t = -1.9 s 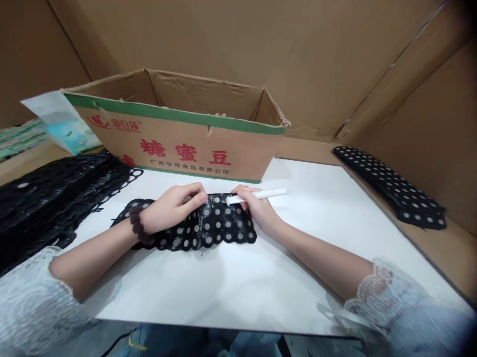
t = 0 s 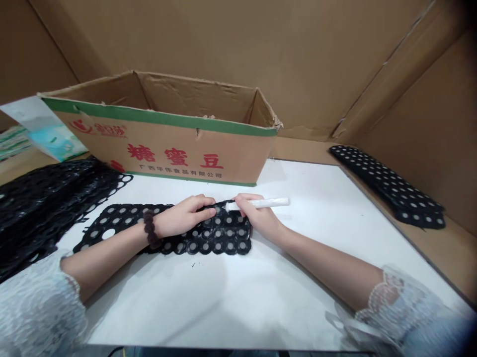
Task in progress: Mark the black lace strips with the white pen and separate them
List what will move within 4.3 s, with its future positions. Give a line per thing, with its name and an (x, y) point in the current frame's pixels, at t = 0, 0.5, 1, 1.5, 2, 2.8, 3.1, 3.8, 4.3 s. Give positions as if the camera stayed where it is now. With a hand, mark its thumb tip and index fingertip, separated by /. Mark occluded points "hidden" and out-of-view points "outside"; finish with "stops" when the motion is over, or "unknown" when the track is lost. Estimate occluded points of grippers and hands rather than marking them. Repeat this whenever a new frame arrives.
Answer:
white pen: (258, 203) (254, 212) (261, 204) (251, 212) (256, 204) (260, 202) (256, 204) (255, 206) (256, 212)
right hand: (237, 196)/(247, 213) (231, 204)/(231, 216) (239, 197)/(246, 215) (230, 203)/(237, 217) (237, 196)/(244, 215) (238, 198)/(245, 215) (236, 196)/(244, 215) (236, 199)/(245, 216) (233, 204)/(246, 219)

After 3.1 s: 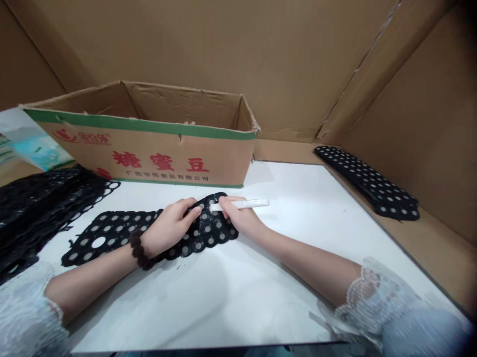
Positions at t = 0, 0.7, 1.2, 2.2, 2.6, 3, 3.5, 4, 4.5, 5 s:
white pen: (239, 204) (239, 206) (239, 212) (230, 215) (239, 205) (239, 206) (238, 215) (230, 220) (235, 211) (235, 208)
left hand: (202, 207)/(197, 216) (202, 204)/(197, 214) (206, 213)/(200, 217) (207, 215)/(211, 215) (204, 210)/(208, 212) (208, 228)/(209, 215) (204, 222)/(204, 208) (208, 220)/(207, 207) (202, 209)/(197, 195) (196, 214)/(199, 198)
right hand: (220, 197)/(228, 216) (220, 201)/(230, 217) (217, 206)/(230, 219) (214, 205)/(222, 217) (219, 204)/(230, 219) (220, 211)/(232, 221) (215, 214)/(230, 223) (212, 211)/(220, 222) (214, 212)/(226, 226) (216, 209)/(226, 224)

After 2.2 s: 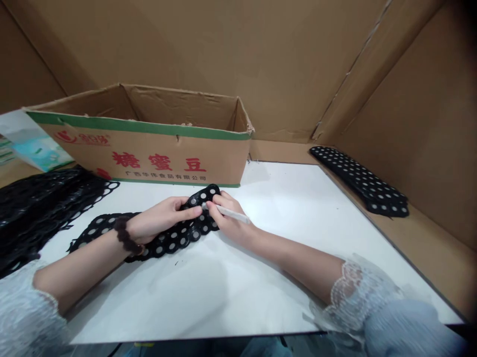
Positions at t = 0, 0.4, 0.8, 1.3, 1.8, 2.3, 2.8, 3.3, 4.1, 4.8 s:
white pen: (226, 212) (235, 202) (235, 204) (234, 213) (227, 217) (231, 209) (231, 205) (233, 203) (239, 196) (238, 202)
left hand: (204, 212)/(208, 213) (201, 208)/(205, 210) (205, 225)/(206, 212) (201, 220)/(202, 206) (204, 217)/(204, 205) (200, 207)/(195, 193) (194, 212)/(197, 197) (194, 216)/(203, 199) (206, 218)/(206, 218) (206, 228)/(201, 229)
right hand: (211, 203)/(219, 214) (216, 202)/(226, 216) (217, 209)/(228, 218) (212, 212)/(227, 220) (209, 209)/(217, 219) (211, 209)/(222, 223) (213, 207)/(222, 221) (216, 210)/(228, 220) (222, 204)/(231, 208) (221, 209)/(231, 210)

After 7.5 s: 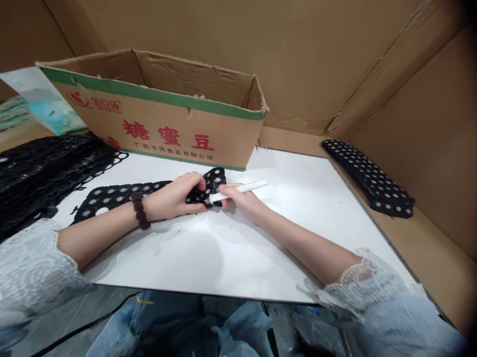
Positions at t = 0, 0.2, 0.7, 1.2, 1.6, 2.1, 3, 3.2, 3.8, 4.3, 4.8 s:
white pen: (238, 190) (241, 186) (241, 185) (246, 183) (246, 183) (250, 180) (242, 182) (244, 182) (246, 184) stops
left hand: (207, 207)/(204, 193) (207, 206)/(199, 197) (202, 202)/(198, 202) (201, 205)/(198, 201) (200, 204)/(200, 202) (202, 205)/(202, 198) (202, 213)/(202, 206) (203, 215)/(205, 208) (204, 215)/(204, 206) (203, 209)/(203, 208) (206, 208)/(211, 195)
right hand: (221, 187)/(226, 206) (224, 186)/(228, 203) (226, 182)/(229, 199) (230, 181)/(233, 195) (230, 182)/(234, 194) (232, 174)/(234, 191) (227, 173)/(229, 192) (228, 176)/(231, 193) stops

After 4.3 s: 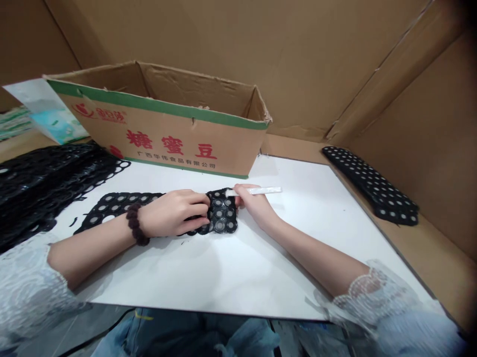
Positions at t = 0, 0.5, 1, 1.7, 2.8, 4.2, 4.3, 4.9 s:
white pen: (254, 191) (253, 194) (253, 193) (253, 193) (251, 205) (251, 200) (250, 200) (248, 198)
left hand: (207, 220)/(207, 219) (210, 219)/(215, 205) (209, 217)/(208, 213) (216, 227)/(208, 216) (215, 197)/(211, 199) (213, 194)/(204, 205) stops

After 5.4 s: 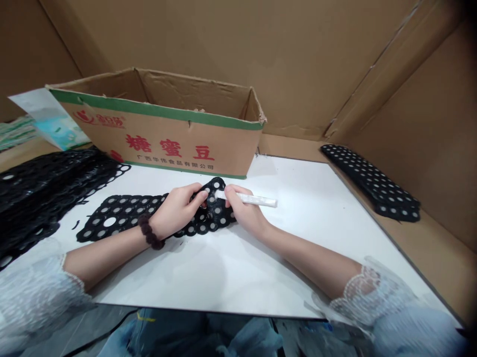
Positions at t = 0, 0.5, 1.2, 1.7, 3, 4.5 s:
white pen: (246, 198) (237, 202) (247, 202) (233, 206) (244, 205) (241, 202)
left hand: (210, 192)/(203, 204) (211, 197)/(204, 208) (213, 194)/(211, 193) (213, 197)/(212, 195) (210, 200)/(204, 205) (209, 200)/(206, 203)
right hand: (228, 186)/(231, 206) (218, 189)/(226, 202) (225, 190)/(233, 205) (216, 194)/(220, 201) (221, 197)/(229, 208) (220, 195)/(224, 208)

